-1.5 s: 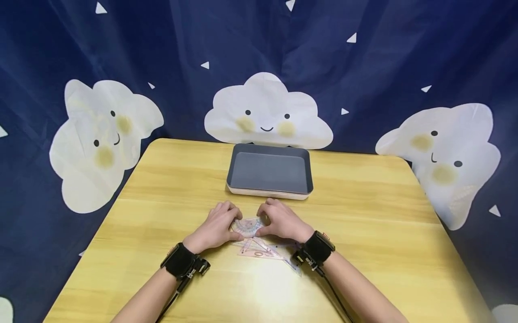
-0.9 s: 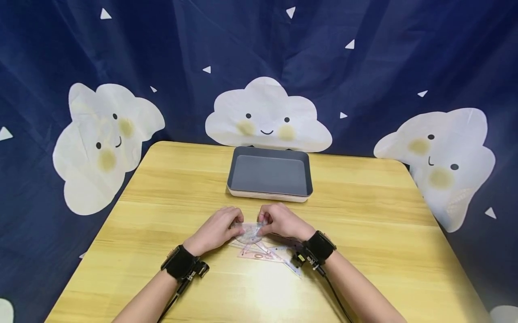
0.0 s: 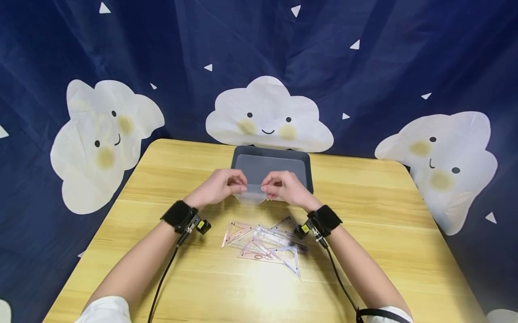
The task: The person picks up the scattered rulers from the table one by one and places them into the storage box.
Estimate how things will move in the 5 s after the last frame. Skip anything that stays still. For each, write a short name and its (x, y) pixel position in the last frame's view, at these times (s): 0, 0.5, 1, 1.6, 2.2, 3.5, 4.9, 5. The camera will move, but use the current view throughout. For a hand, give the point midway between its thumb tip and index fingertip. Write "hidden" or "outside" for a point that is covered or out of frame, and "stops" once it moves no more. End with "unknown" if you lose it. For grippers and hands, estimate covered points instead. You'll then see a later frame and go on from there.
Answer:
clear plastic protractor: (253, 194) (252, 177) (250, 183) (248, 184) stops
short pink triangle ruler: (237, 233) (237, 233) (237, 233) (237, 233) (237, 233) (234, 233) (253, 171) (255, 170)
left hand: (246, 189) (247, 171) (245, 179) (244, 180) (237, 201) (231, 235) (254, 165) (255, 165)
right hand: (262, 190) (263, 173) (260, 182) (257, 186) (241, 203) (236, 235) (261, 178) (261, 177)

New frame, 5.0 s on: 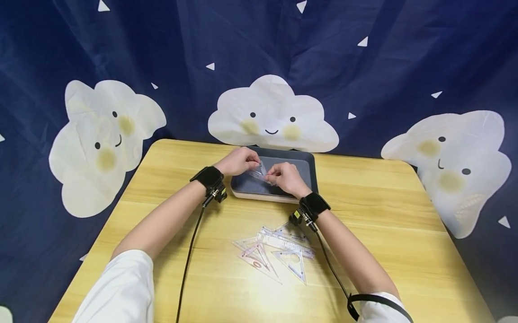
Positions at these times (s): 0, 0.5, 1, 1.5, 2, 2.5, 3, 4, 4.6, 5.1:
long pink triangle ruler: (258, 262) (258, 262) (258, 262) (258, 262) (258, 262) (258, 262) (258, 262) (254, 254) (254, 254) (255, 237)
left hand: (258, 166) (258, 169) (256, 171) (254, 172) (249, 166) (245, 188) (250, 233) (244, 241) (244, 239) (242, 221)
right hand: (265, 179) (266, 180) (264, 183) (264, 186) (267, 183) (276, 200) (255, 229) (249, 245) (248, 242) (249, 224)

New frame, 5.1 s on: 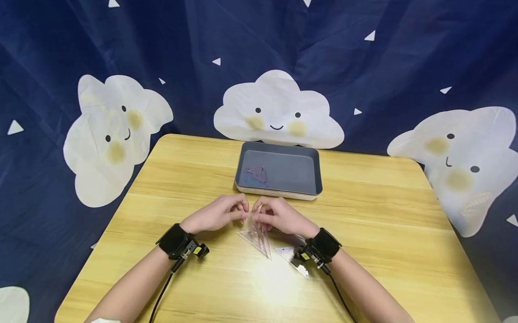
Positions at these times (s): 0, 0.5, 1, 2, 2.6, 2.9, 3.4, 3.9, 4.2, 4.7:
long pink triangle ruler: (258, 230) (262, 212) (272, 181) (277, 169) (275, 173) (274, 174) stops
left hand: (246, 215) (250, 197) (266, 172) (277, 169) (276, 171) (275, 170) (272, 170) (270, 173) (264, 190) (259, 231)
right hand: (252, 218) (260, 200) (275, 172) (282, 166) (282, 168) (280, 169) (281, 171) (281, 183) (278, 206) (266, 231)

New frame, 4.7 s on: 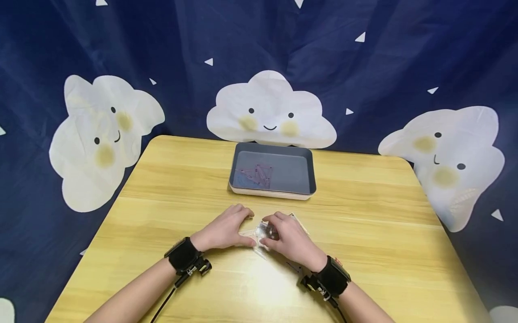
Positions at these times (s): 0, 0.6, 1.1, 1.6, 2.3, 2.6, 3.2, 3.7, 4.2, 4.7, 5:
clear triangle ruler: (255, 240) (254, 242) (254, 242) (254, 242) (246, 232) (250, 226) (272, 203) (279, 178) (283, 170) (281, 175) (280, 177)
left hand: (254, 232) (248, 243) (252, 247) (247, 243) (237, 228) (243, 220) (265, 194) (280, 164) (284, 158) (282, 172) (280, 174)
right hand: (261, 232) (258, 246) (258, 246) (261, 241) (255, 233) (256, 227) (279, 200) (287, 179) (292, 169) (287, 177) (287, 178)

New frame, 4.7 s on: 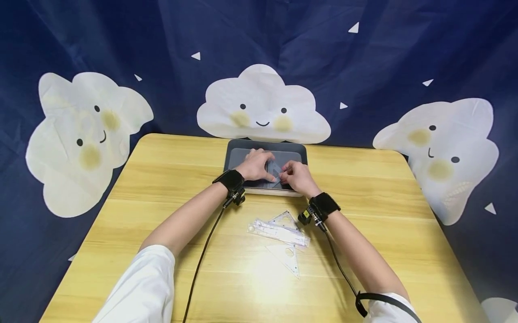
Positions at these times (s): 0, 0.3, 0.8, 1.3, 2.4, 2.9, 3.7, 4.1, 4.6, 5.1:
pink-tinted clear straight ruler: (278, 233) (278, 233) (278, 233) (278, 233) (277, 233) (277, 233) (281, 212) (282, 187) (280, 180) (279, 185)
left hand: (276, 170) (273, 172) (273, 170) (265, 175) (262, 232) (262, 230) (269, 207) (269, 184) (266, 176) (264, 185)
right hand: (281, 174) (280, 176) (279, 174) (284, 179) (291, 238) (291, 240) (296, 214) (299, 188) (295, 181) (294, 185)

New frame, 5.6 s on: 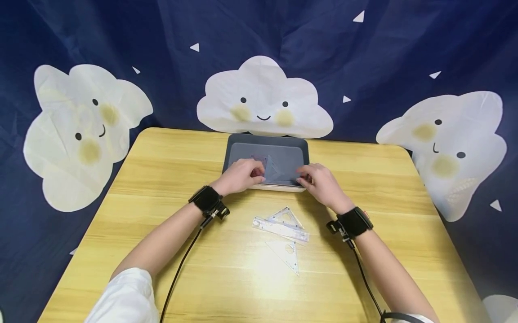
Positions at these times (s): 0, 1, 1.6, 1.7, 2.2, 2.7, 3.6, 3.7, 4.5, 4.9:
blue-marked clear straight ruler: (282, 228) (282, 228) (278, 229) (278, 230) (277, 229) (275, 219) (288, 186) (289, 182) (294, 161) (293, 159)
left hand: (264, 179) (271, 216) (269, 229) (268, 230) (267, 230) (269, 211) (284, 174) (287, 172) (292, 155) (291, 155)
right hand: (297, 178) (288, 219) (287, 234) (287, 235) (285, 238) (282, 229) (286, 193) (288, 187) (294, 168) (292, 168)

